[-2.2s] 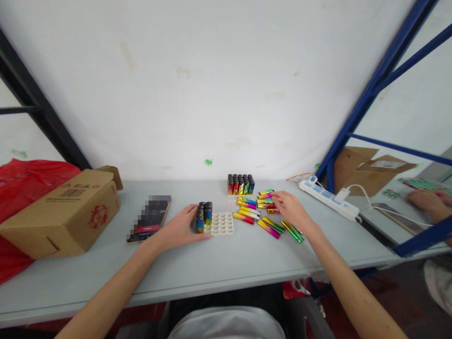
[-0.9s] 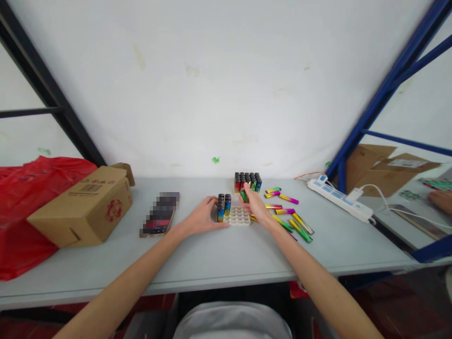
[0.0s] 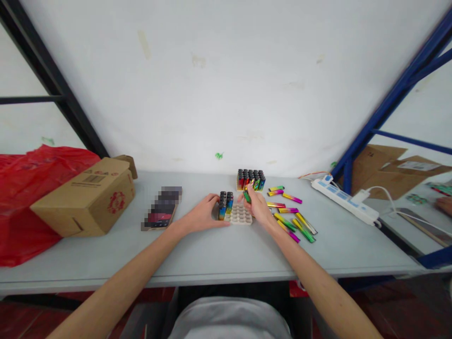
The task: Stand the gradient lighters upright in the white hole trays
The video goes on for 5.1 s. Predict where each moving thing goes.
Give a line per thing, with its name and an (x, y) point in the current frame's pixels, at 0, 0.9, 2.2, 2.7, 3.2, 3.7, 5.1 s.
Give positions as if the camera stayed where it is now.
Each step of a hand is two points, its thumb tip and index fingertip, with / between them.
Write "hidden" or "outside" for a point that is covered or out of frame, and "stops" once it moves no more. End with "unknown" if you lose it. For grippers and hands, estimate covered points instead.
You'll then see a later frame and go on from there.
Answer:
green-gold lighter: (247, 196) (229, 210) (230, 210) (230, 210) (230, 210) (230, 210) hidden
magenta-gold lighter: (276, 192) (276, 192) (269, 179) (242, 199) (244, 201) (240, 202) (225, 214)
right hand: (247, 185)/(242, 202) (227, 210)/(235, 212) (270, 171)/(270, 178) (238, 188)/(243, 205) (242, 189)/(245, 207) (241, 192)/(237, 200) (293, 197)/(303, 199)

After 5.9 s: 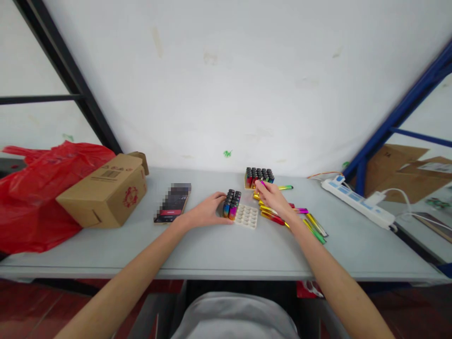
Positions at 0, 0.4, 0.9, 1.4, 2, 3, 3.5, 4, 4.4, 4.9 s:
magenta-gold lighter: (259, 186) (262, 195) (263, 196) (249, 205) (243, 199) stops
green-gold lighter: (285, 187) (285, 187) (285, 187) (285, 187) (285, 187) (285, 179) (261, 192) (262, 197) (263, 198) (251, 206)
right hand: (256, 181)/(258, 193) (255, 193)/(260, 204) (254, 191)/(259, 203) (247, 195)/(251, 204) (257, 192)/(255, 193) (281, 180)/(281, 178) (257, 189)/(257, 190) (258, 188)/(263, 203) (260, 185)/(262, 203) (246, 198)/(250, 202)

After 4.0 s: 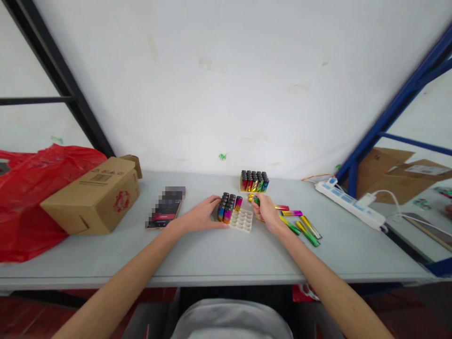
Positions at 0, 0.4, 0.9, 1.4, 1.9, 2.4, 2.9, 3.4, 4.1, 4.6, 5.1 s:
green-gold lighter: (256, 201) (258, 201) (245, 210) (237, 208) stops
silver-gold lighter: (311, 227) (311, 227) (311, 227) (311, 227) (311, 227) (310, 224) (296, 190) (254, 193) (253, 198) (247, 211) (237, 212)
right hand: (253, 191)/(258, 206) (255, 188)/(257, 206) (241, 202)/(245, 205) (235, 207)/(237, 209) (281, 195)/(280, 197) (309, 226)/(310, 227) (299, 185)/(297, 185) (248, 188)/(256, 202) (248, 195)/(253, 207) (243, 201)/(253, 211) (237, 208)/(245, 216)

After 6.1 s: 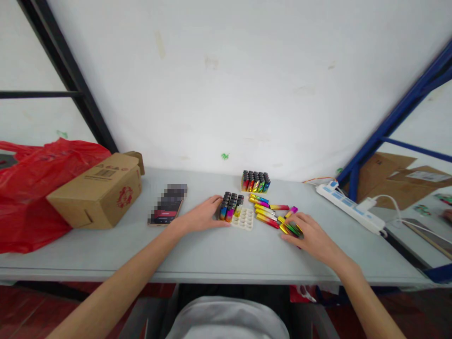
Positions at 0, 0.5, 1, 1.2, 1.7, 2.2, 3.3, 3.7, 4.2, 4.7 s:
magenta-gold lighter: (290, 226) (289, 222) (270, 199) (265, 191) (260, 198) (259, 201) (237, 213) stops
blue-gold lighter: (260, 199) (260, 199) (260, 199) hidden hidden hidden hidden (260, 197) (270, 190) (259, 205)
right hand: (285, 232)/(286, 227) (283, 219)/(284, 215) (264, 195)/(260, 197) (260, 189)/(263, 193) (250, 193)/(257, 205) (249, 196)/(257, 209) (253, 199)/(253, 208) (265, 200)/(264, 200) (272, 179)/(270, 181) (250, 202)/(258, 212)

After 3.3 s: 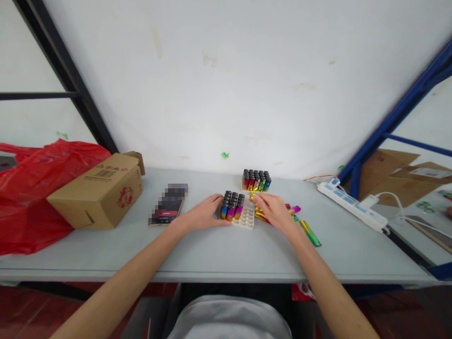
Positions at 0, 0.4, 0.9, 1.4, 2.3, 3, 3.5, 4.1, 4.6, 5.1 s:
blue-gold lighter: hidden (260, 196) (270, 189) (260, 204) (255, 211) (236, 215) stops
red-gold lighter: (287, 205) (287, 205) (287, 205) (287, 205) (287, 205) (287, 205) (279, 194) (259, 191) (262, 198) (258, 195)
left hand: (231, 225)/(231, 201) (231, 225)/(230, 201) (231, 224)/(231, 201) (231, 225)/(231, 201) (232, 225)/(231, 201) (231, 224)/(232, 200) (231, 225)/(229, 201) (231, 224)/(231, 200) (230, 227)/(229, 200) (228, 226)/(222, 195)
right hand: (253, 198)/(254, 206) (266, 199)/(265, 199) (272, 178)/(271, 180) (251, 201)/(258, 211) (245, 210)/(252, 217) (245, 211)/(250, 218) (278, 198)/(278, 197) (255, 183)/(257, 194) (253, 193)/(259, 205) (250, 193)/(254, 201)

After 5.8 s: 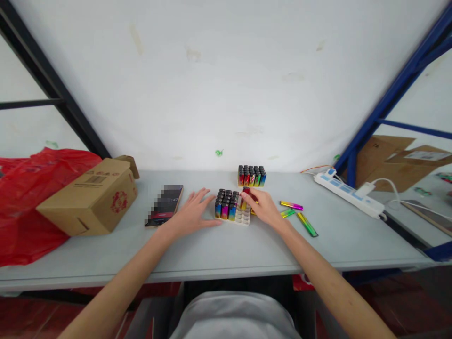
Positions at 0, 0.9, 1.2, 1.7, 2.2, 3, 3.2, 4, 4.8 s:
magenta-gold lighter: (254, 197) (254, 197) (255, 197) (262, 182) (258, 189) (257, 193) (251, 197) (241, 201) (241, 201)
red-gold lighter: (263, 215) (263, 215) (263, 215) (263, 215) (263, 215) hidden hidden (264, 215) (269, 192)
right hand: (242, 194)/(251, 203) (263, 198)/(262, 195) (264, 197)/(263, 197) (262, 176)/(262, 179) (251, 184)/(256, 196) (249, 190)/(254, 199) (247, 195)/(252, 203) (262, 207)/(266, 208) (270, 188)/(270, 192)

